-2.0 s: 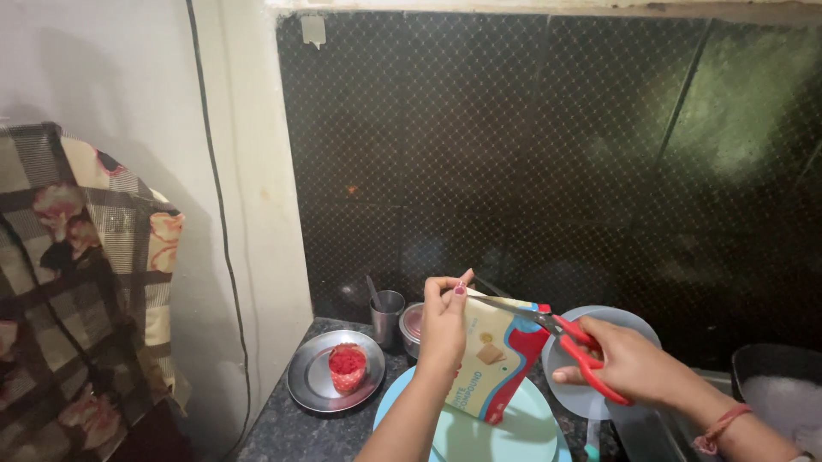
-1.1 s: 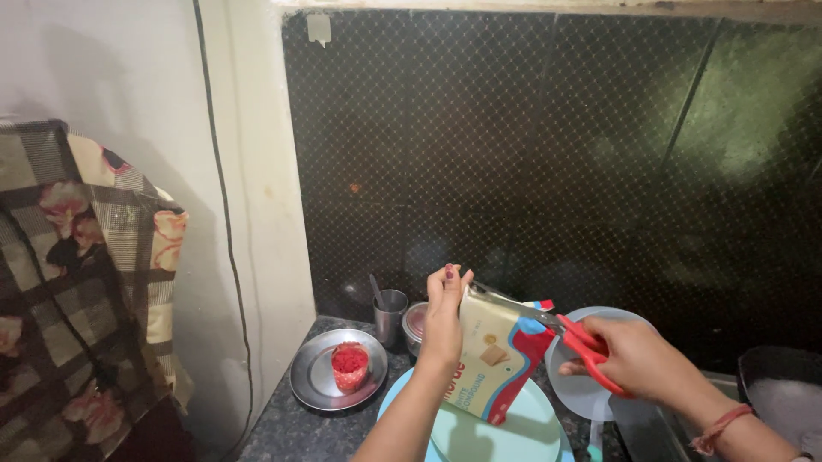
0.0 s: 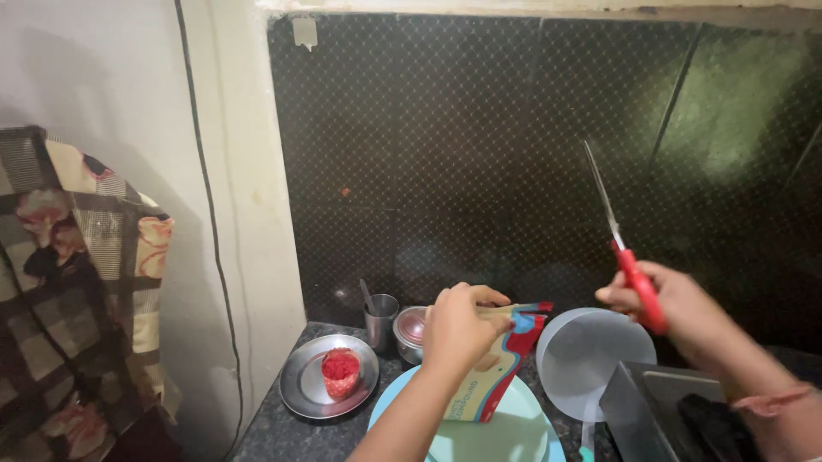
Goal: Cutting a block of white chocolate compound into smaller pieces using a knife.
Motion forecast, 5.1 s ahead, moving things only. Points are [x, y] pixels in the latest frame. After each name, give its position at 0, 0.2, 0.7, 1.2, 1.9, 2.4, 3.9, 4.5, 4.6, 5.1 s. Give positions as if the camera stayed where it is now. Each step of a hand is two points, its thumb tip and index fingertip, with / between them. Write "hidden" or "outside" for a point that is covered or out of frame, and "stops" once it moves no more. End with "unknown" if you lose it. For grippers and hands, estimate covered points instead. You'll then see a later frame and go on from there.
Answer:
red-handled scissors: [624, 254] [554, 274] [538, 278] [552, 269] [539, 278] [531, 281] [535, 279] [570, 308] [581, 331] [611, 379]
Morde white compound packet: [491, 362] [498, 368] [494, 363] [515, 360] [503, 367] [477, 356] [477, 337] [502, 361] stops
left hand: [509, 325]/[503, 302] [523, 319]/[514, 314] [512, 304]/[505, 308] [509, 296]/[504, 305] [523, 313]/[510, 313] [519, 318]/[476, 297] [510, 323]/[493, 322] [493, 307]/[484, 314] [493, 305]/[486, 311] [494, 304]/[487, 307]
right hand: [600, 296]/[612, 293] [548, 323]/[551, 309] [527, 318]/[535, 314] [531, 305]/[545, 301] [528, 322]/[538, 317] [515, 320]/[528, 317] [510, 321]/[532, 318] [586, 324]/[580, 342] [603, 349]/[605, 388] [644, 389]/[665, 433]

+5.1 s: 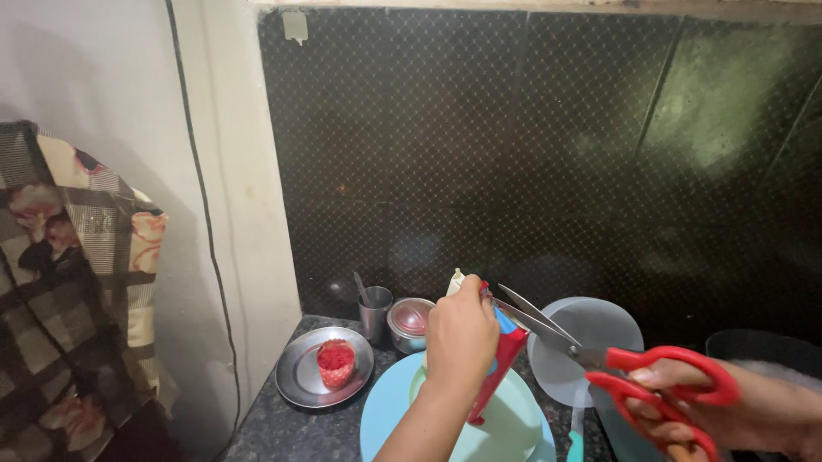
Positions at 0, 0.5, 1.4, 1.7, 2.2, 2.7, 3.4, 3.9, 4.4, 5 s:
red-handled scissors: [601, 362] [610, 366] [558, 350] [555, 348] [558, 349] [553, 344] [544, 344] [538, 339] [602, 347] [514, 269]
left hand: [487, 291]/[480, 294] [485, 292]/[482, 290] [486, 301]/[489, 300] [490, 303]/[492, 303] [480, 311]/[487, 302] [485, 307]/[486, 304] [485, 313]/[493, 302] [486, 315]/[492, 307] [466, 294]/[472, 294] [490, 303]/[488, 315]
right hand: [633, 371]/[653, 412] [646, 384]/[661, 415] [588, 357]/[600, 387] [593, 349]/[584, 388] [587, 349]/[577, 375] [592, 336]/[584, 383] [579, 325]/[567, 367] [578, 334]/[572, 373] [623, 359]/[640, 388] [502, 311]/[523, 308]

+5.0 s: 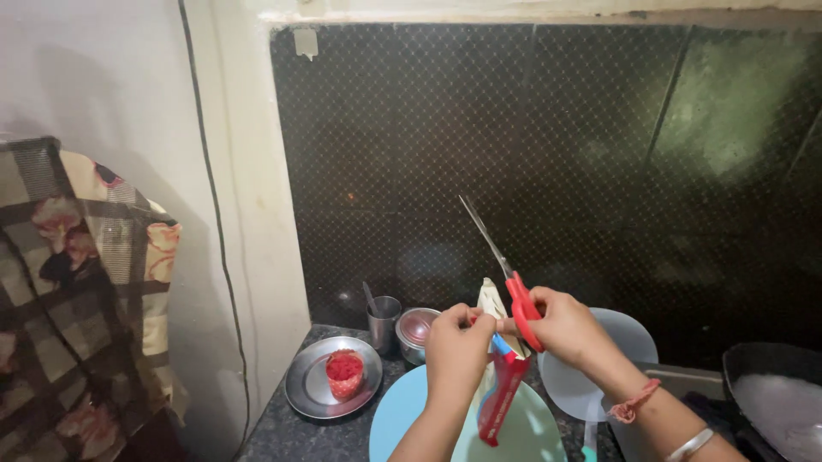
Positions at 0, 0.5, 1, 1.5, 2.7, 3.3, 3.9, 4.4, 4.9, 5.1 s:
red-handled scissors: [514, 282] [508, 277] [514, 268] [501, 267] [529, 372] [534, 395] [550, 412] stops
Morde white compound packet: [498, 370] [492, 371] [497, 369] [505, 367] [475, 360] [477, 362] [475, 357] [478, 359] [484, 354] [491, 344]
left hand: [489, 318]/[487, 330] [506, 314]/[467, 282] [515, 301]/[481, 291] [497, 296]/[485, 298] [475, 314]/[473, 298] [477, 315]/[475, 299] [478, 307]/[473, 295] [482, 314]/[476, 296] [490, 319]/[481, 296] [476, 332]/[461, 312]
right hand: [502, 326]/[523, 322] [512, 328]/[520, 315] [522, 308]/[522, 292] [519, 306]/[512, 280] [535, 367]/[541, 375] [524, 354]/[534, 359] [516, 322]/[519, 315] [517, 335]/[526, 324] [520, 334]/[529, 319] [528, 312]/[534, 309]

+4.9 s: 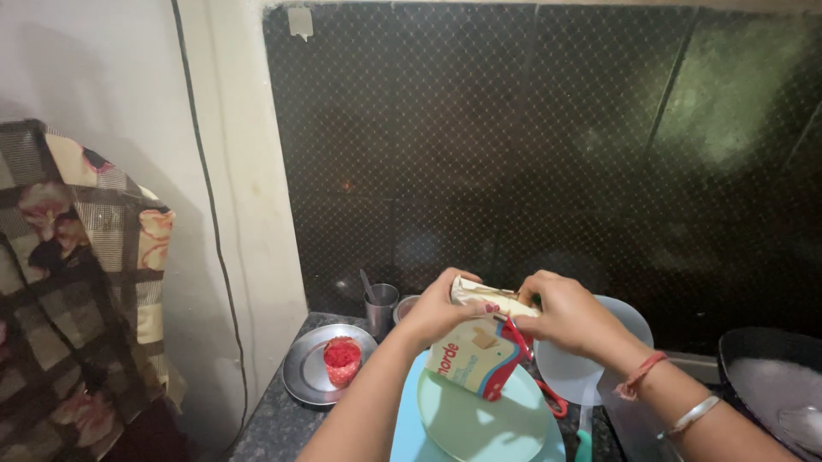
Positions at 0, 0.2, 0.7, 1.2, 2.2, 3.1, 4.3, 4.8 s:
Morde white compound packet: [480, 343] [487, 333] [477, 364] [463, 374] [454, 341] [451, 337] [445, 345] [440, 364]
left hand: [487, 308]/[477, 284] [472, 321]/[457, 301] [480, 339]/[452, 328] [460, 354]/[440, 341] [466, 367]/[455, 355] [448, 347]/[441, 337] [450, 364]/[444, 351] [445, 376]/[432, 362]
right hand: [517, 323]/[526, 308] [525, 301]/[531, 298] [547, 346]/[536, 346] [531, 363]/[522, 363] [524, 387]/[507, 372] [514, 393]/[504, 379] [521, 392]/[505, 390] [519, 388]/[535, 360]

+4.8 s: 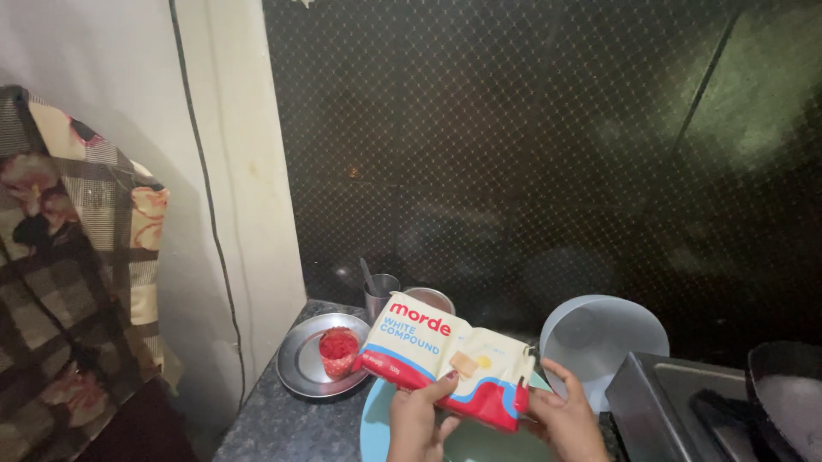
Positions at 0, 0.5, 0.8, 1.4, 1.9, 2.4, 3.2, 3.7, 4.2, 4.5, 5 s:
Morde white compound packet: [447, 359] [446, 354] [446, 367] [460, 383] [455, 384] [459, 385] [454, 392] [477, 375] [459, 380] [453, 374] [449, 374]
left hand: [452, 373]/[439, 357] [452, 370]/[439, 354] [448, 376]/[439, 364] [464, 395]/[474, 405] [547, 374]/[512, 351] [539, 380]/[516, 351] [523, 387]/[521, 383] [533, 376]/[513, 361] [516, 427]/[516, 339] [495, 450]/[499, 343] [503, 429]/[494, 342]
right hand: [528, 388]/[546, 360] [522, 386]/[529, 364] [531, 381]/[531, 372] [536, 382]/[532, 362] [538, 372]/[529, 360] [540, 378]/[535, 364] [533, 369]/[535, 371] [557, 369]/[553, 371] [530, 384]/[533, 375] [512, 397]/[531, 420] [508, 387]/[519, 411]

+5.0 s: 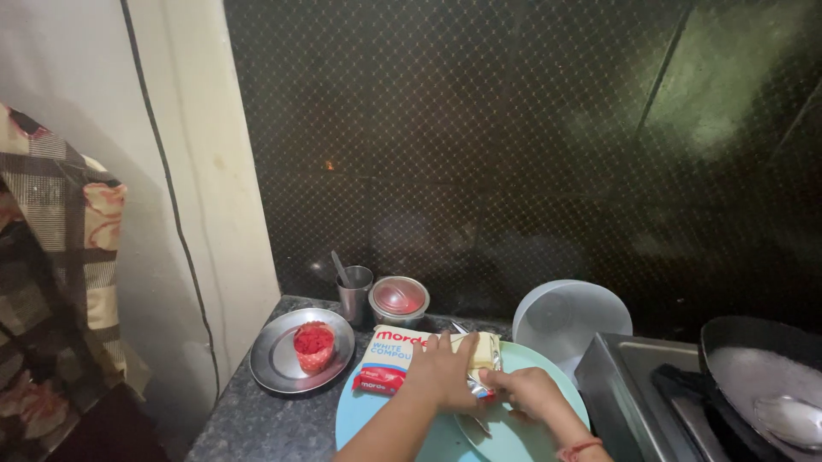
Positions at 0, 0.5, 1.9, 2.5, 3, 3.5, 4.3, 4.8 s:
Morde white compound packet: [426, 364] [429, 375] [444, 377] [433, 380] [435, 384] [425, 374] [466, 274] [480, 252]
white chocolate block: [484, 352] [490, 360] [527, 407] stops
mint green plate: [521, 406] [521, 406] [539, 412] stops
left hand: [480, 416]/[470, 331] [447, 341]/[452, 330] [481, 359]/[444, 355] [467, 347]/[439, 342] [458, 371]/[471, 341] [464, 370]/[445, 332] [453, 230]/[461, 233] [487, 227]/[472, 211]
right hand: [485, 374]/[496, 398] [506, 370]/[500, 378] [558, 382]/[573, 369] [480, 376]/[502, 357] [483, 345]/[498, 354] [504, 318]/[498, 353] [499, 329]/[469, 323] [493, 276]/[480, 280]

